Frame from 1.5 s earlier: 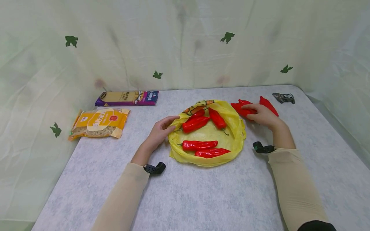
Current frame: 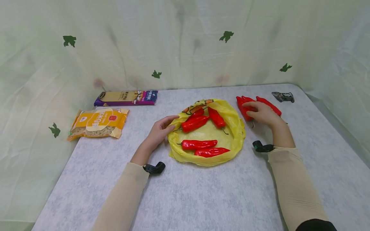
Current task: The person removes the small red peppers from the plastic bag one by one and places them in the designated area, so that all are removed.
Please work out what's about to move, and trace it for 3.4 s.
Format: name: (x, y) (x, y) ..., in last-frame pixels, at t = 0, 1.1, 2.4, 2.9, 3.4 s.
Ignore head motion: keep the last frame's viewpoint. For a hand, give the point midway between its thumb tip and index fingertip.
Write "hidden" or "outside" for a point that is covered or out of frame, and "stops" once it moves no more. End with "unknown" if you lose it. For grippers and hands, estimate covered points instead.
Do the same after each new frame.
right hand: (238, 110) (233, 95) (213, 109) (207, 114) (203, 121)

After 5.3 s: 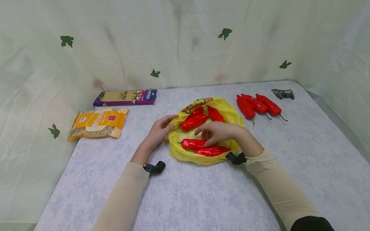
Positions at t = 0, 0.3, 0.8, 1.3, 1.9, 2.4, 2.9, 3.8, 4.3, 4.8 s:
red pepper: (198, 144) (198, 143) (198, 139) (199, 128) (207, 113) (217, 104) (225, 99) (236, 96) (241, 98) (244, 100)
right hand: (194, 141) (195, 142) (196, 140) (197, 130) (204, 115) (214, 107) (222, 103) (232, 97) (238, 98) (240, 101)

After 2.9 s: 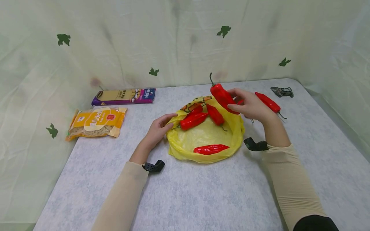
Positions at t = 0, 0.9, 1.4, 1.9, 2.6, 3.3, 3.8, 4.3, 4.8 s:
red pepper: (224, 98) (235, 94) (241, 96) (243, 99) (245, 101) (249, 100) (254, 101) (251, 102) (252, 107)
right hand: (221, 101) (231, 95) (237, 96) (239, 99) (241, 102) (246, 100) (252, 101) (249, 104) (250, 106)

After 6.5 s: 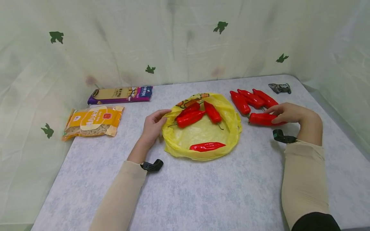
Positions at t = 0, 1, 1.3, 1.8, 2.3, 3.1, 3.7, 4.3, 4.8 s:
red pepper: (265, 119) (272, 125) stops
red pepper: (207, 147) (207, 147) (207, 147) (207, 147) (207, 147) (207, 147) (201, 153) (184, 119) (155, 104)
left hand: (164, 114) (159, 111) (159, 110) (160, 106) (175, 110) (198, 139) (199, 147) (178, 113) (148, 98)
right hand: (263, 118) (235, 96) (220, 100) (210, 110) stops

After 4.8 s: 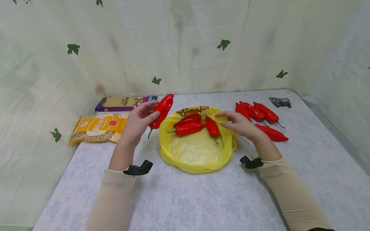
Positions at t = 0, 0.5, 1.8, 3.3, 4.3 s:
red pepper: (161, 112) (149, 116) (145, 126) stops
left hand: (153, 107) (144, 111) (141, 119) (179, 125) (183, 135)
right hand: (212, 121) (212, 122) (211, 123) (215, 129) (214, 130)

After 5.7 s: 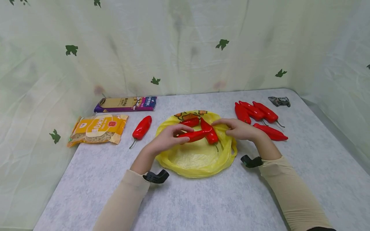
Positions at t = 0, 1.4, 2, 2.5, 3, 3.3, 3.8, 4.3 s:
red pepper: (193, 136) (162, 109) (157, 116) (155, 120) (155, 121) (156, 121) (157, 121) (159, 122)
left hand: (186, 135) (152, 111) (149, 116) (149, 120) (149, 123) (151, 123) (153, 123) (154, 120)

